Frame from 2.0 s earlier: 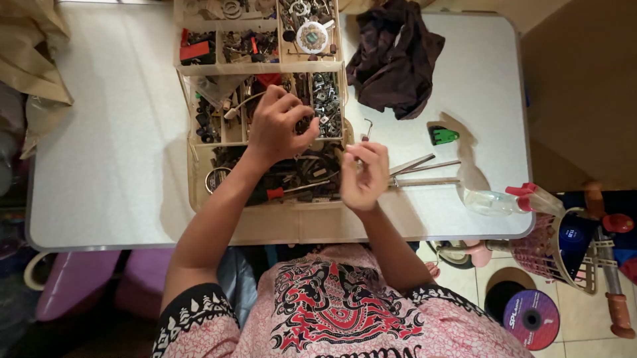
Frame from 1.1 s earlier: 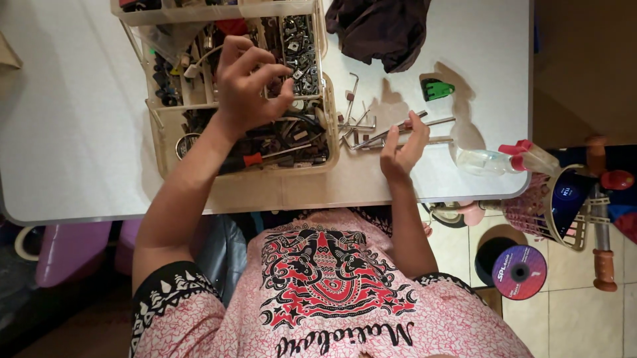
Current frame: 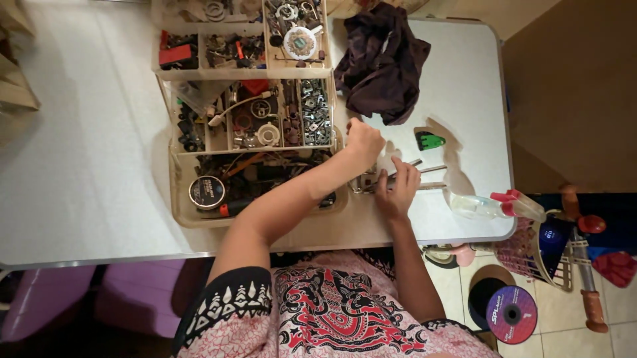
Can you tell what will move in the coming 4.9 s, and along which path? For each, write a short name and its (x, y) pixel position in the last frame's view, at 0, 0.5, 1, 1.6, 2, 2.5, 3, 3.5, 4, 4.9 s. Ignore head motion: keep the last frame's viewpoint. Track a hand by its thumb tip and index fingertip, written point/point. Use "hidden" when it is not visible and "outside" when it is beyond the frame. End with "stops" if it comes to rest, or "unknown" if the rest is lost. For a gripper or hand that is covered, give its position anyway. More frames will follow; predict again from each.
left hand: (368, 148)/(368, 145) (368, 152)/(371, 150) (367, 149)/(371, 147) (370, 151)/(375, 148) (380, 148)/(387, 140) (385, 147)/(393, 137) (386, 163)/(395, 150) (384, 162)/(392, 154) (383, 164)/(390, 157) (389, 136)/(402, 132)

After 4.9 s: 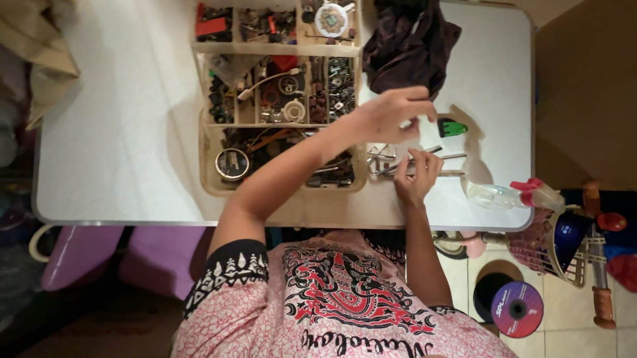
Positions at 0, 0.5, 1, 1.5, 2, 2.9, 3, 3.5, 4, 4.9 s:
bunch of small brown grinding bits: (406, 124) (321, 111) hidden hidden hidden hidden hidden hidden hidden hidden
left hand: (416, 122)/(431, 119) (333, 112)/(328, 103) (326, 110)/(330, 101) (312, 108)/(323, 88) (317, 108)/(328, 90) (310, 111)/(318, 113) (309, 110)/(318, 113) (363, 128)/(377, 124) (369, 126)/(386, 116) (390, 150)/(409, 136)
right hand: (407, 158)/(411, 150) (410, 159)/(412, 149) (410, 160)/(412, 151) (410, 160)/(412, 150) (409, 160)/(411, 149) (409, 159)/(411, 149) (408, 158)/(411, 149) (407, 157)/(408, 149) (387, 152)/(388, 144) (375, 146)/(383, 137)

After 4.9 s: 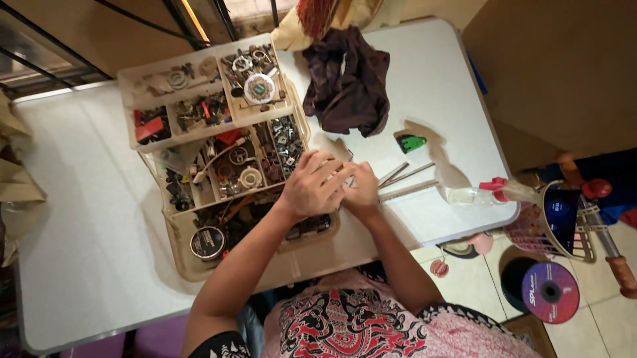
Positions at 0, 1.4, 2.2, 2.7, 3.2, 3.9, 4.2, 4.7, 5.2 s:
thin metal rotary bit: hidden (340, 187) (346, 186) (346, 183) (350, 195) (343, 182) hidden hidden hidden
left hand: (340, 182)/(352, 166) (311, 169)/(317, 159) (262, 164)/(272, 151) (258, 161)/(267, 149) (252, 154)/(250, 151) (255, 156)/(254, 150) stops
right hand: (334, 177)/(339, 167) (356, 187)/(363, 171) (356, 191)/(356, 180) (360, 192)/(362, 181) (361, 192)/(363, 181) (356, 189)/(356, 179) (359, 193)/(359, 184) (365, 194)/(365, 188) (367, 195)/(366, 189)

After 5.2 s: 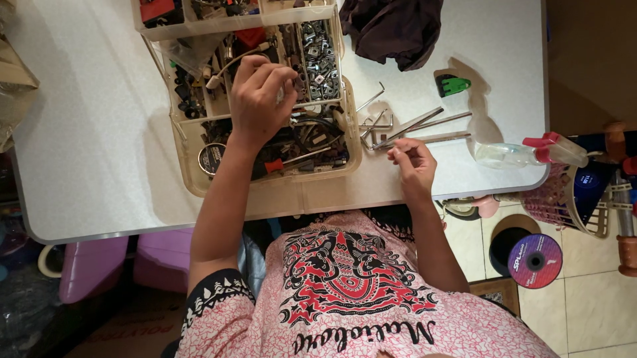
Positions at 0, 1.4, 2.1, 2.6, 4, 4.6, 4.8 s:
left hand: (288, 79)/(291, 76) (378, 124)/(376, 119) (383, 133)/(384, 132) (398, 131)/(397, 128) (399, 141)/(427, 132) (347, 72)/(349, 61) (282, 65)/(275, 51)
right hand: (397, 150)/(397, 143) (420, 136)/(429, 126) (417, 147)/(424, 138) (412, 147)/(419, 137) (404, 146)/(415, 137) stops

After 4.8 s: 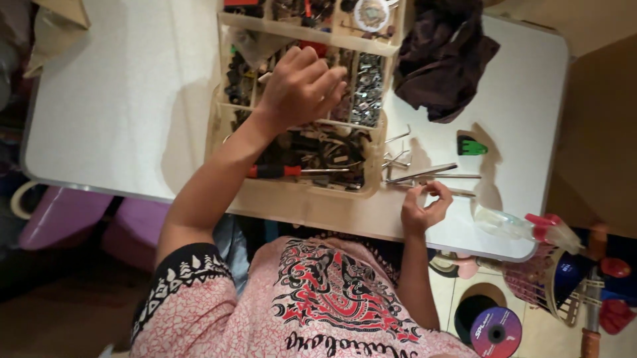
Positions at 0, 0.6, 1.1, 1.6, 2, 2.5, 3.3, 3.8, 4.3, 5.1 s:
small brown sanding drum: (423, 184) (367, 123) hidden hidden hidden hidden hidden hidden hidden hidden
left hand: (342, 84)/(342, 70) (337, 81)/(346, 63) (329, 104)/(357, 87) (331, 109)/(346, 94) (337, 102)/(346, 89) (354, 162)/(356, 153) (342, 155)/(343, 151) (381, 162)/(382, 158) (431, 157)/(431, 152) (429, 161)/(431, 158)
right hand: (419, 186)/(435, 183) (365, 131)/(384, 126) (357, 121)/(368, 105) (361, 121)/(371, 105) (383, 134)/(393, 123) (359, 202)/(392, 172) (358, 188)/(387, 167) (374, 198)/(390, 181) (440, 210)/(454, 200) (467, 141)/(486, 139)

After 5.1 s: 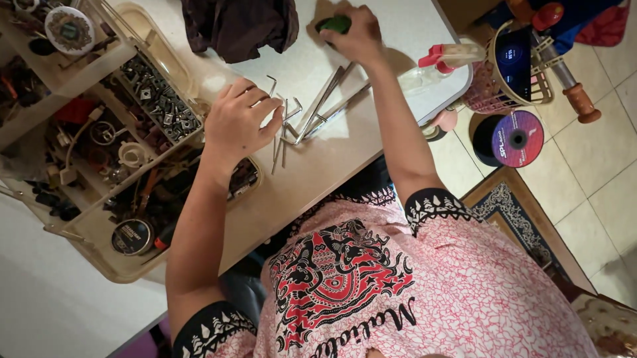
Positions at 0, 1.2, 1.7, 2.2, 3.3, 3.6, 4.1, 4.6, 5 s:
green and black hex key holder: (334, 26) (286, 119) (284, 122) (281, 109) (204, 91) (199, 102) (208, 102) (232, 99) (233, 101)
left hand: (279, 107)/(276, 104) (277, 130)/(275, 95) (289, 143)/(268, 113) (286, 135)/(262, 80) (208, 87)/(212, 56) (213, 91)/(216, 83) (216, 79)/(214, 96) (241, 72)/(235, 88) (240, 70)/(242, 90)
right hand: (321, 34)/(337, 13) (280, 124)/(304, 122) (294, 131)/(298, 136) (300, 126)/(302, 126) (321, 119)/(316, 107) (323, 121)/(320, 110) (320, 119)/(318, 105) (302, 114)/(301, 109) (273, 115)/(260, 111)

